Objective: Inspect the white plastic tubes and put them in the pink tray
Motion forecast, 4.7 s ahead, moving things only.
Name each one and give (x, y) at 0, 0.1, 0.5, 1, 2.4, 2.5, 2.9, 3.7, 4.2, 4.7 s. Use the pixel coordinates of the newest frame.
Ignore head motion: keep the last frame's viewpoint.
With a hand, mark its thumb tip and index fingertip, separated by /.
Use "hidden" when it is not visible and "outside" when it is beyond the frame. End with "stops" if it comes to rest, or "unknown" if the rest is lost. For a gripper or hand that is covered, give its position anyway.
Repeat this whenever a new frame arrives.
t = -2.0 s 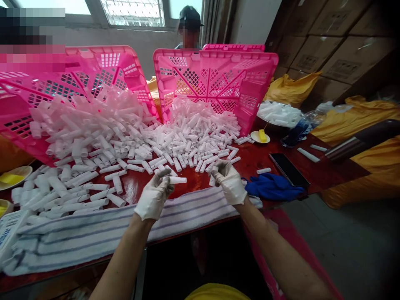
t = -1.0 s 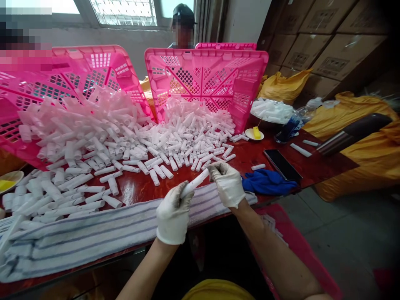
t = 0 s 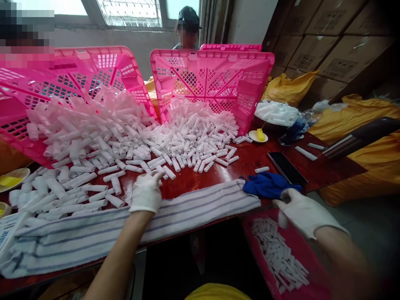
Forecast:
white plastic tube: (283, 218) (290, 233) hidden hidden hidden hidden hidden hidden hidden hidden
white plastic tube: (157, 179) (156, 180) (170, 180) (195, 187) (287, 224) hidden hidden hidden hidden hidden
thin white plastic insert: hidden hidden (206, 165) (215, 178) hidden hidden hidden hidden hidden hidden
white plastic tube: (162, 172) (162, 172) (162, 172) (162, 172) (162, 172) (166, 172) (176, 180) (206, 193) (206, 189) (219, 194)
left hand: (161, 182)/(167, 175) (152, 178)/(160, 173) (174, 184)/(172, 177) (199, 194)/(197, 186) (165, 175)/(172, 170) (163, 172)/(169, 170) (179, 181)/(179, 177) (205, 196)/(201, 191) (203, 193)/(197, 186) (215, 193)/(213, 193)
right hand: (267, 196)/(273, 197) (261, 187)/(264, 187) (210, 167)/(206, 167) (214, 174)/(213, 174) (268, 200)/(275, 201) (258, 188)/(262, 188) (211, 163)/(210, 160) (202, 180)/(201, 179) (208, 178)/(210, 180) (215, 186)/(213, 185)

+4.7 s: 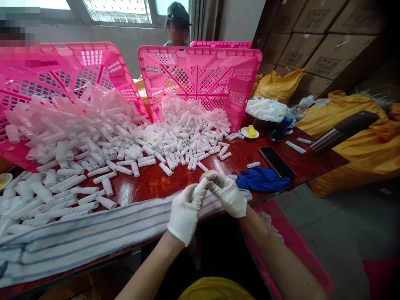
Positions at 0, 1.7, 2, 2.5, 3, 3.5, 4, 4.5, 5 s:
white plastic tube: (166, 168) (198, 184) (196, 176) (193, 183) (278, 223) hidden hidden hidden hidden
white plastic tube: (147, 163) (147, 163) (147, 163) (147, 163) (149, 161) (170, 187) (171, 182) (181, 180) (191, 181)
thin white plastic insert: hidden hidden hidden hidden hidden (224, 157) (219, 163) (200, 176) hidden
left hand: (206, 189)/(204, 189) (195, 186)/(199, 193) unknown
right hand: (205, 182)/(204, 181) (202, 165)/(208, 163) (203, 158)/(204, 165) (198, 173)/(196, 175) (250, 172)/(252, 170) (226, 158)/(228, 158) (218, 160)/(224, 156) (204, 166)/(210, 166) (196, 171)/(197, 172)

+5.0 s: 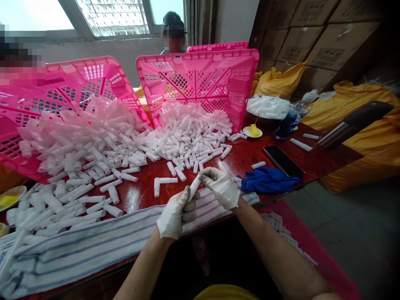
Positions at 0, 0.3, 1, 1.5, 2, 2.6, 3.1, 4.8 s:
white plastic tube: (194, 187) (197, 191) (236, 195) hidden hidden hidden hidden hidden
white plastic tube: (169, 180) (169, 180) (169, 180) (170, 178) (176, 183) (187, 188) (193, 187) (201, 191)
left hand: (187, 186)/(197, 198) (190, 189)/(199, 204) (197, 193)/(200, 192) (172, 181)/(171, 176) (179, 187)/(179, 182) (189, 192)/(192, 192) (196, 194)/(196, 193) (205, 195)/(202, 189)
right hand: (199, 176)/(200, 176) (204, 180)/(203, 177) (241, 183)/(241, 183) (223, 154)/(223, 154) unknown

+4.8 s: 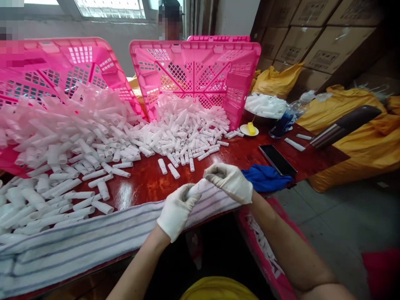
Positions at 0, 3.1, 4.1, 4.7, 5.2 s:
white plastic tube: hidden (168, 181) (190, 187) (196, 187) hidden
left hand: (200, 192)/(197, 186) (173, 180)/(170, 172) (192, 190)/(194, 189) (195, 190)/(204, 203) (180, 183)/(182, 174)
right hand: (204, 175)/(204, 176) (216, 170)/(213, 168) (195, 169)/(199, 167) (201, 182)/(199, 183) (213, 178)/(214, 175)

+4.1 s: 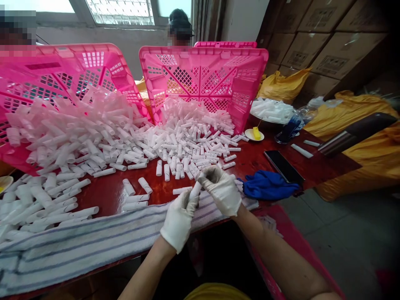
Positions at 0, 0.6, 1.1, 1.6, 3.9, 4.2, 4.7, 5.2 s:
thin white plastic insert: hidden hidden (220, 169) (202, 181) hidden hidden hidden hidden
white plastic tube: (138, 198) (138, 198) (138, 198) (138, 198) (142, 193) (162, 188) (201, 190) (196, 190)
thin white plastic insert: hidden hidden hidden hidden hidden (224, 164) (210, 173) hidden
left hand: (198, 195)/(199, 194) (201, 196)/(210, 210) (185, 187)/(187, 178) (188, 188)/(180, 182) (144, 198)/(145, 192) (168, 185)/(164, 182) (204, 195)/(201, 190) (201, 194)/(201, 194)
right hand: (201, 175)/(205, 173) (207, 188)/(205, 189) (218, 183)/(219, 181) (203, 173)/(210, 169) (245, 182)/(241, 180) (228, 165)/(226, 163) (211, 168)/(218, 165) (202, 177)/(203, 177)

